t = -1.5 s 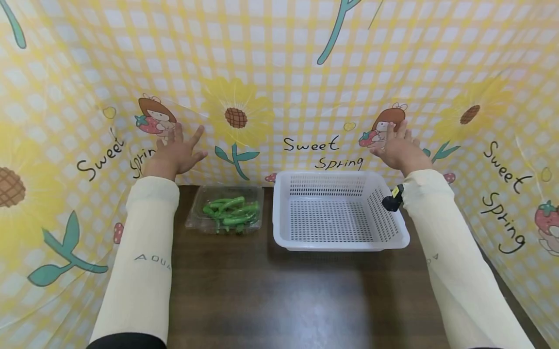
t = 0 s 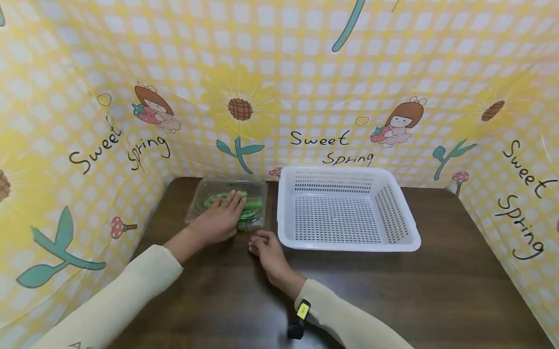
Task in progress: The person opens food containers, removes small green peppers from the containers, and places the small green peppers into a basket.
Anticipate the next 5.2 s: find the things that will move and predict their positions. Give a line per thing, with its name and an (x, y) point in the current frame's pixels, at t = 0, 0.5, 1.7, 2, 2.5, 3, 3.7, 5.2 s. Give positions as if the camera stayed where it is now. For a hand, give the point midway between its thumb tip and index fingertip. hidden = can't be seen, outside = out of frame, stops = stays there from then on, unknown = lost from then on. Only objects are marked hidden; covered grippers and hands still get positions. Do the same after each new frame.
clear plastic clamshell container: (229, 204) (230, 202) (225, 203) (227, 203) (229, 201) (241, 203) stops
left hand: (232, 211) (233, 213) (226, 210) (227, 209) (213, 202) (226, 206) (218, 219) (224, 222)
right hand: (247, 234) (252, 221) (250, 219) (252, 217) (252, 217) (242, 221) (244, 227) (244, 229)

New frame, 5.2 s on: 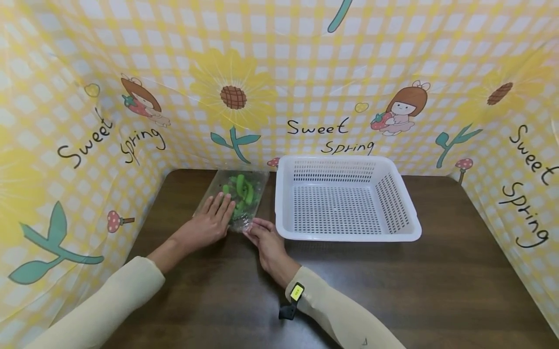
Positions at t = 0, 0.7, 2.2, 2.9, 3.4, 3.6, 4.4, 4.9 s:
small green pepper: hidden hidden hidden hidden hidden (256, 166) (356, 178) (363, 183)
left hand: (222, 216) (185, 197) (206, 194) (234, 192) (232, 184) (240, 171) (334, 183) (345, 186)
right hand: (242, 222) (247, 229) (367, 237) (391, 239) stops

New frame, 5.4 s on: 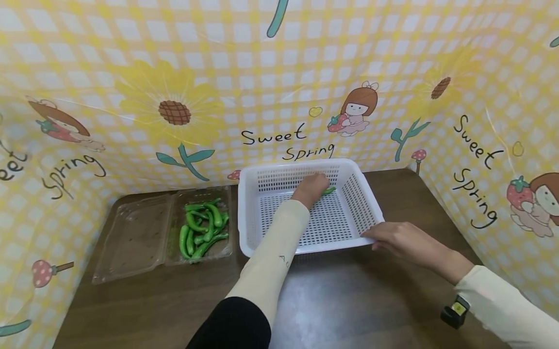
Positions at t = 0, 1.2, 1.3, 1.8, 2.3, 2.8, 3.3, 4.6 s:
small green pepper: (327, 191) (310, 194) stops
small green pepper: hidden hidden hidden (195, 210) (217, 195) (304, 185) hidden (331, 197)
left hand: (313, 192) (192, 208) (189, 213) (186, 221) (208, 201) (289, 188) unknown

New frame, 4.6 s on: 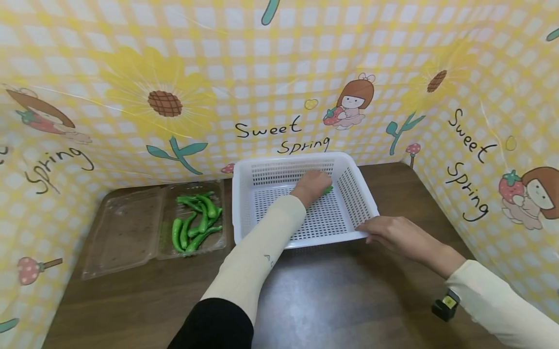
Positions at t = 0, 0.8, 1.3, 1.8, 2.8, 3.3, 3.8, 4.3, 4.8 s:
small green pepper: (327, 191) (314, 191) stops
small green pepper: hidden hidden (184, 221) (191, 225) (228, 185) (290, 189) (342, 193) (335, 198) (334, 198)
left hand: (311, 190) (180, 204) (179, 226) (175, 234) (220, 190) (300, 187) (330, 193) (323, 196) (323, 197)

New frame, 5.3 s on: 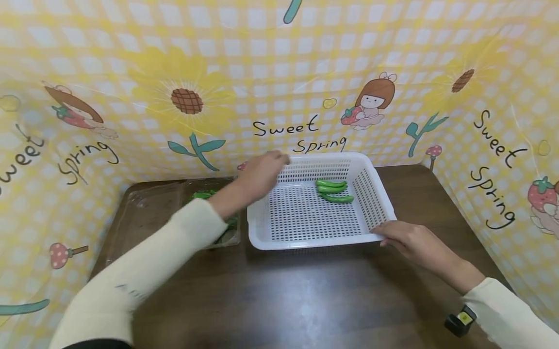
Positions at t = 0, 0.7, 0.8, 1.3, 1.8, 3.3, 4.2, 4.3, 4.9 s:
small green pepper: (221, 200) (221, 200) (221, 200) (221, 200) (217, 199) (347, 200) (346, 200) (345, 200) (336, 203)
left hand: (273, 169) (193, 197) (193, 196) (198, 194) (189, 201) (332, 198) (329, 202) (329, 201) (294, 180)

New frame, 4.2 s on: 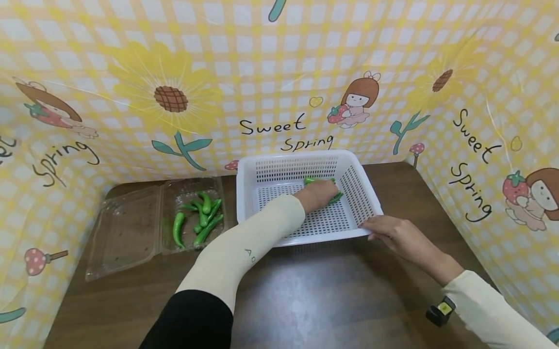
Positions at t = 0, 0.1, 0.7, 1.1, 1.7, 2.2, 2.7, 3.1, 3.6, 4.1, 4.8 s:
small green pepper: (205, 203) (205, 203) (205, 203) (205, 203) (205, 203) (214, 209) (210, 209) (211, 180) (280, 167) (345, 195) (340, 206)
left hand: (318, 200) (319, 199) (283, 179) (188, 192) (201, 197) (201, 202) (193, 204) (200, 188) (267, 172) (327, 199) (328, 208)

